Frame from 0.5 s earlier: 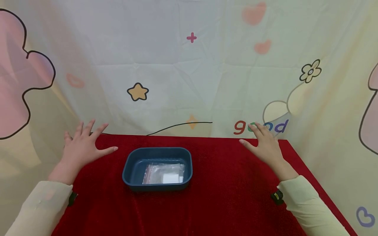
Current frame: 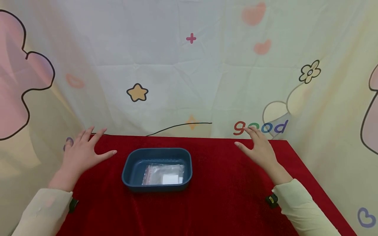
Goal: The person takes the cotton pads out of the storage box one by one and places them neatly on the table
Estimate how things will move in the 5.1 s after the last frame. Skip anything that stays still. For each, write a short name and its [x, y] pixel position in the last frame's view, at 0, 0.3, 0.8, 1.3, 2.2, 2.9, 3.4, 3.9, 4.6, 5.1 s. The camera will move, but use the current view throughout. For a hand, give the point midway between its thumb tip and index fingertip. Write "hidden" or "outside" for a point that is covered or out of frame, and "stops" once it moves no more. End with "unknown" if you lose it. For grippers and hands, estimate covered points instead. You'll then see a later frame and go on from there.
left hand: [117, 139] [117, 140] [115, 145] [119, 150] [125, 155] [129, 154] [131, 154] [133, 155] stops
right hand: [239, 135] [236, 137] [229, 140] [222, 143] [207, 148] [196, 149] [187, 148] [179, 149] [171, 154] [168, 155]

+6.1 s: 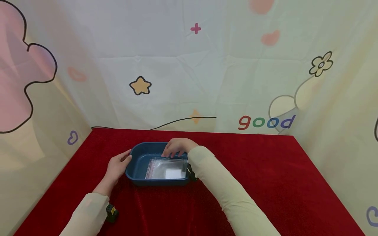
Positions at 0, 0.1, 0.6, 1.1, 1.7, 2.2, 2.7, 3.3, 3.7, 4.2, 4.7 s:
clear zip bag with white cotton pad: [168, 170] [168, 170] [168, 170] [167, 170] [163, 168] [162, 162] [160, 156] [161, 153] [165, 151] [172, 151] [180, 150]
right hand: [166, 154] [166, 154] [169, 157] [171, 158] [168, 156] [167, 150] [167, 145] [170, 143] [174, 142] [183, 141] [190, 140]

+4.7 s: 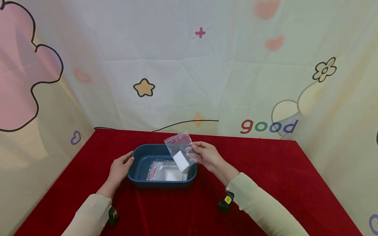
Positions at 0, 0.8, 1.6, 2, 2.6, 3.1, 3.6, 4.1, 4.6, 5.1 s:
clear zip bag with white cotton pad: [182, 152] [197, 153] [210, 154] [213, 159] [210, 166] [211, 168] [211, 171] stops
right hand: [193, 143] [207, 146] [218, 148] [221, 153] [217, 159] [218, 162] [219, 165] [219, 167] [219, 170] [220, 171]

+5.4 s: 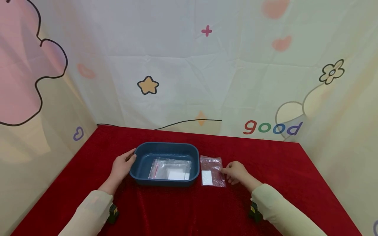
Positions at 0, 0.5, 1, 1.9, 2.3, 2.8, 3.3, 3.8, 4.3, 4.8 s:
right hand: [223, 169] [222, 160] [215, 148] [201, 140] [193, 140] [182, 143] [177, 145] [175, 148] [173, 152] [172, 157]

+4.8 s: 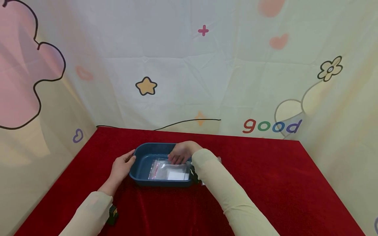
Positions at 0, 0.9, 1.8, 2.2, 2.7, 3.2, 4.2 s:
clear zip bag with white cotton pad: [169, 170] [170, 170] [170, 163] [169, 159] [169, 155] [173, 151] [175, 155]
right hand: [172, 158] [176, 161] [175, 153] [175, 149] [174, 145] [178, 143] [183, 147]

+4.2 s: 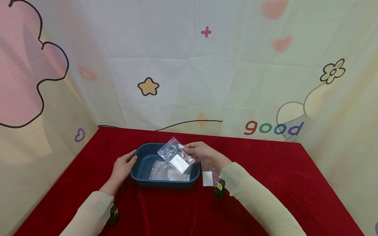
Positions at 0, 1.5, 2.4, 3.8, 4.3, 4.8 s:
clear zip bag with white cotton pad: [177, 155] [195, 163] [220, 166] [235, 172] stops
right hand: [185, 148] [203, 157] [224, 159] [240, 167] [242, 169] [242, 170]

